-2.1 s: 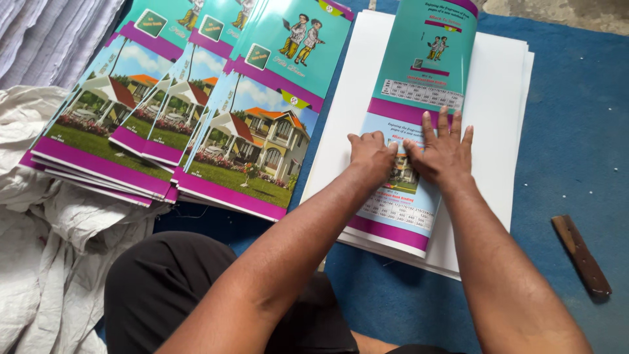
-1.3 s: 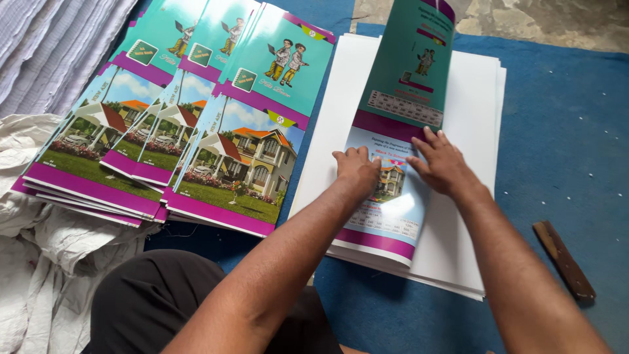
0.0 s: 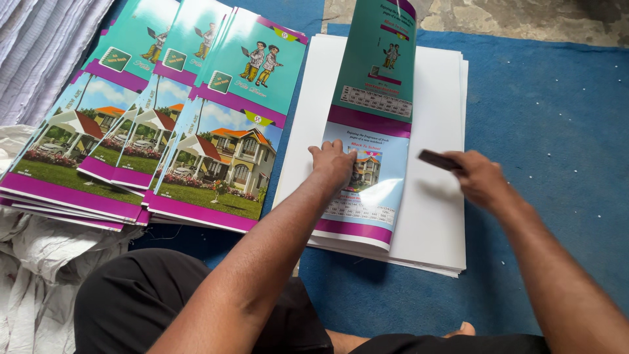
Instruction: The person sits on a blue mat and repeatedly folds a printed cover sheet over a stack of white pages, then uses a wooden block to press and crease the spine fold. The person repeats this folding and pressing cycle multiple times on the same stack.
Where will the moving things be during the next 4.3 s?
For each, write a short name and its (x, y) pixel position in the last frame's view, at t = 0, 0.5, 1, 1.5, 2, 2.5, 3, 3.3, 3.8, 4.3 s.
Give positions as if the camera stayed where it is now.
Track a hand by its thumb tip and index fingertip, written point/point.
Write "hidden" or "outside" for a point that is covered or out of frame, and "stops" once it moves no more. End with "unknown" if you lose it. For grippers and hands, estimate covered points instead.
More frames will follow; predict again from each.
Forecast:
brown wooden block: (444, 163) (400, 150) (401, 105) (410, 70) (415, 52) (412, 59) (404, 92) (396, 117) (386, 163) (385, 209)
left hand: (335, 194)/(355, 151) (340, 179)/(355, 151) (348, 174)/(355, 152) (345, 180)/(352, 150) (341, 183)/(348, 151) (337, 184)/(348, 150) (341, 168)/(350, 148) (339, 171)/(350, 150) (333, 172)/(346, 147) (340, 175)/(348, 148)
right hand: (451, 170)/(441, 157) (412, 164)/(398, 145) (415, 125)/(405, 105) (420, 88)/(418, 67) (423, 73)/(429, 54) (419, 77)/(422, 57) (410, 109)/(409, 88) (407, 129)/(399, 113) (399, 169)/(388, 153) (397, 213)/(384, 199)

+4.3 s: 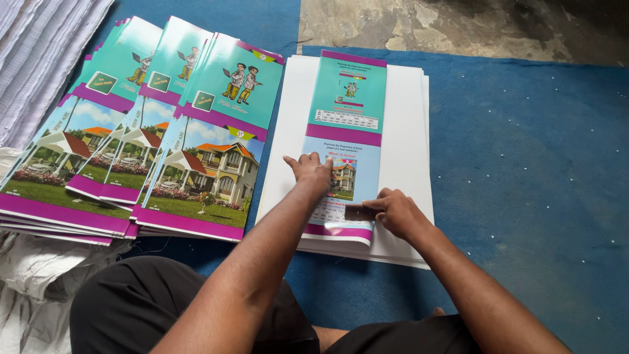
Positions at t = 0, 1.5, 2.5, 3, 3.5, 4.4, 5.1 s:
brown wooden block: (366, 212) (492, 243) (501, 245) stops
printed cover sheet with white pages: (344, 138) (355, 145) (300, 132) (229, 126) (224, 132) (233, 116) (233, 116)
printed cover sheet with white pages: hidden hidden (363, 164) (363, 164) (363, 164) (362, 158) (366, 152)
left hand: (323, 185)/(330, 159) (382, 218)/(370, 178) (305, 154)/(296, 149) (182, 156)/(180, 147) (179, 177)/(168, 163) (284, 208)/(271, 180) (282, 182)/(275, 178)
right hand: (377, 218)/(365, 205) (494, 232)/(489, 229) (425, 222)/(443, 218) (412, 226)/(453, 213) (414, 227)/(443, 224) (420, 203)/(440, 207) (450, 188)/(457, 181)

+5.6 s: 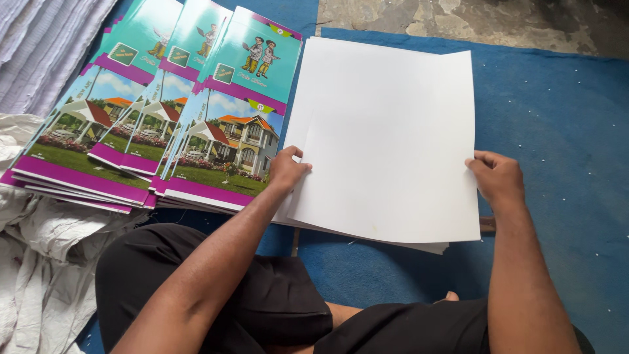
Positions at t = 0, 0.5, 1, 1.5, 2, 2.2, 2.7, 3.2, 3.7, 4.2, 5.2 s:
printed cover sheet with white pages: (387, 141) (384, 137) (389, 111) (370, 110) (369, 115) (369, 117) (370, 120) (371, 120) (371, 119) (372, 120) (362, 121)
left hand: (310, 168)/(301, 159) (321, 167)/(311, 161) (319, 165)/(316, 158) (333, 157)/(329, 163) (332, 165)/(309, 150) (328, 168)/(307, 152) (315, 158)/(310, 150) (326, 161)/(329, 160) (336, 177)/(343, 157) (342, 168)/(343, 154) (344, 156)/(349, 146)
right hand: (469, 163)/(473, 157) (425, 148)/(429, 133) (371, 157)/(366, 133) (345, 153)/(348, 133) (354, 141)/(379, 110) (352, 145)/(376, 114) (348, 146)/(374, 116) (348, 145)/(373, 118) (352, 144)/(375, 120) (377, 146)/(387, 130) (501, 236)/(495, 224)

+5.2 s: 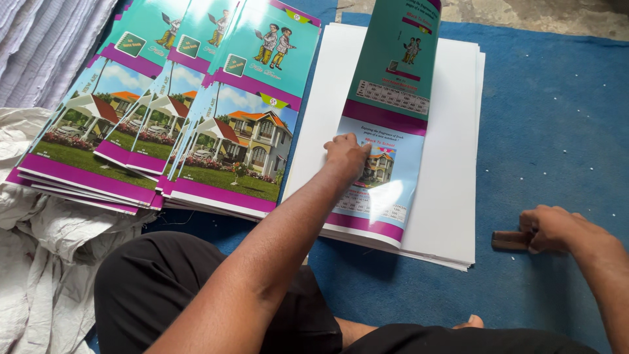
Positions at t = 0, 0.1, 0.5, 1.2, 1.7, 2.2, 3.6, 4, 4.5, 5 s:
brown wooden block: (523, 241) (523, 240) (466, 168) (413, 125) (420, 78) (430, 45) (417, 112) (407, 163) (401, 227) (412, 242)
left hand: (363, 160)/(369, 148) (363, 160)/(369, 146) (362, 162)/(368, 146) (355, 177)/(369, 146) (355, 172)/(366, 146) (349, 176)/(363, 144) (356, 156)/(366, 143) (355, 158)/(365, 144) (354, 156)/(362, 142) (355, 167)/(357, 150)
right hand: (536, 251)/(530, 237) (533, 247)/(529, 235) (477, 180)/(463, 157) (425, 145)/(410, 129) (433, 103)/(424, 82) (437, 72)/(443, 50) (423, 130)/(414, 111) (415, 175)/(401, 158) (410, 224)/(391, 213) (424, 239)/(404, 226)

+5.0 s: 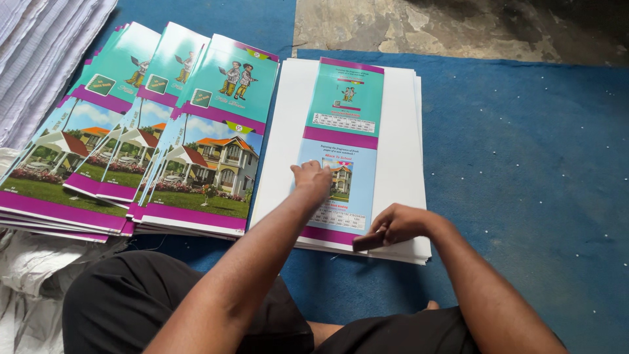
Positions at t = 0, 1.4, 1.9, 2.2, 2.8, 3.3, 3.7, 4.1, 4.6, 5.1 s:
brown wooden block: (374, 241) (493, 232) stops
printed cover sheet with white pages: (340, 140) (334, 128) (291, 127) (264, 115) (227, 118) (236, 115) stops
printed cover sheet with white pages: hidden (364, 216) (364, 216) (364, 216) (364, 216) (364, 216) (358, 185) (369, 176) (365, 171) (369, 165)
left hand: (323, 183)/(324, 167) (341, 176)/(335, 155) (274, 144)/(259, 127) (223, 143)/(222, 146) (173, 160)/(172, 156) (211, 159)/(203, 142) (295, 191)/(280, 174) (302, 191)/(289, 174) (294, 191)/(286, 173) (291, 182)/(282, 179)
right hand: (389, 243)/(371, 234) (412, 216)/(433, 214) (410, 223)/(433, 220) (410, 223)/(433, 219) (408, 216)/(446, 214) (413, 214)/(434, 218) (430, 209)/(443, 205) (437, 209)/(450, 206) (431, 205)/(450, 207) (453, 186)/(460, 179)

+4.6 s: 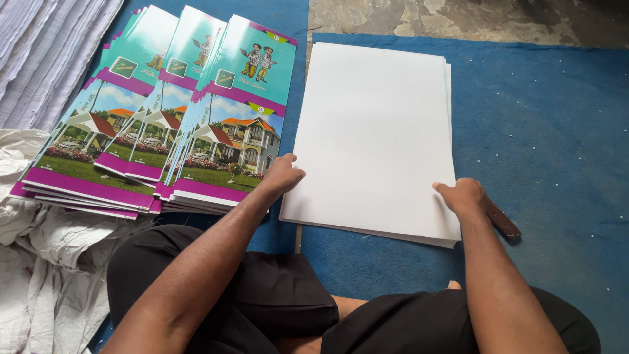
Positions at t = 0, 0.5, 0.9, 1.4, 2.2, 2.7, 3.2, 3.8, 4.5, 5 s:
printed cover sheet with white pages: (374, 136) (377, 127) (398, 130) (385, 118) (354, 84) (345, 83) (344, 85) (345, 86) (341, 83) (350, 82)
left hand: (301, 173)/(293, 157) (298, 164)/(289, 162) (316, 169)/(309, 156) (321, 172)/(317, 166) (340, 151)/(337, 158) (336, 156)/(322, 149) (326, 162)/(313, 148) (321, 158)/(317, 149) (344, 171)/(339, 160) (351, 189)/(353, 143)
right hand: (435, 187)/(454, 189) (456, 167)/(463, 160) (467, 162)/(474, 151) (416, 139)/(426, 125) (348, 160)/(347, 141) (357, 139)/(379, 107) (351, 145)/(373, 113) (348, 146)/(370, 117) (362, 138)/(376, 112) (363, 145)/(378, 121)

